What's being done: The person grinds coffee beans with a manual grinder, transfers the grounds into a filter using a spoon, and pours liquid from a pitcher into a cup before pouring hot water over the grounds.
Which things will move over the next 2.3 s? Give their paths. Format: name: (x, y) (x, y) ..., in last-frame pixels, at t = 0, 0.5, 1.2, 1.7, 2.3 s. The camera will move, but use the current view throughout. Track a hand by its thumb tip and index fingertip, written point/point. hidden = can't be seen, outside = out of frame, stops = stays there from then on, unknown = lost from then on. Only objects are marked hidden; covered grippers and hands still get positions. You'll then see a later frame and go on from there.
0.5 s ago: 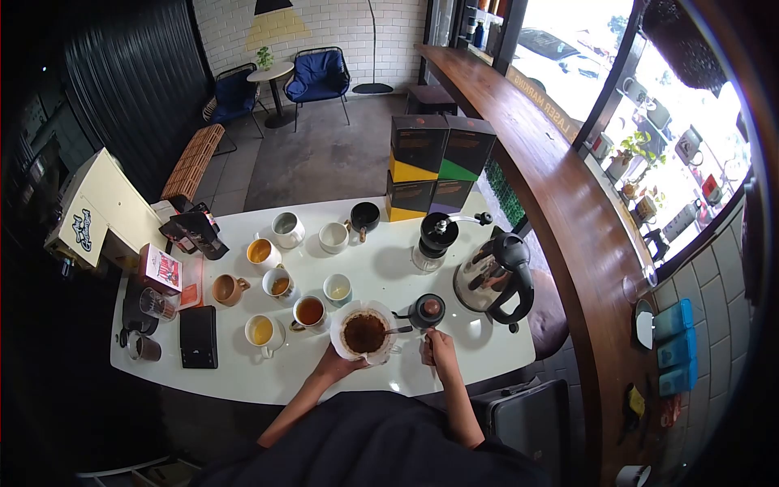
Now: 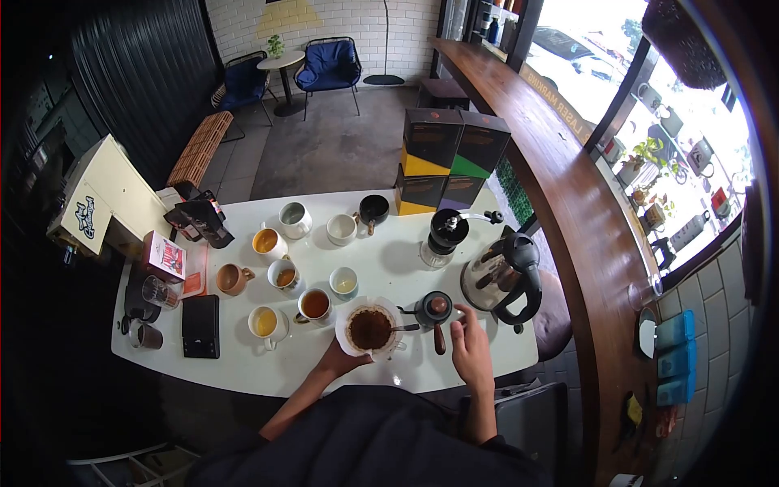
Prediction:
small metal spoon: (405, 329) (396, 330) (373, 341) hidden hidden
right hand: (457, 319)/(464, 311) (402, 330)/(397, 316) (379, 348)/(371, 338) (379, 350)/(368, 344) (377, 348)/(367, 343)

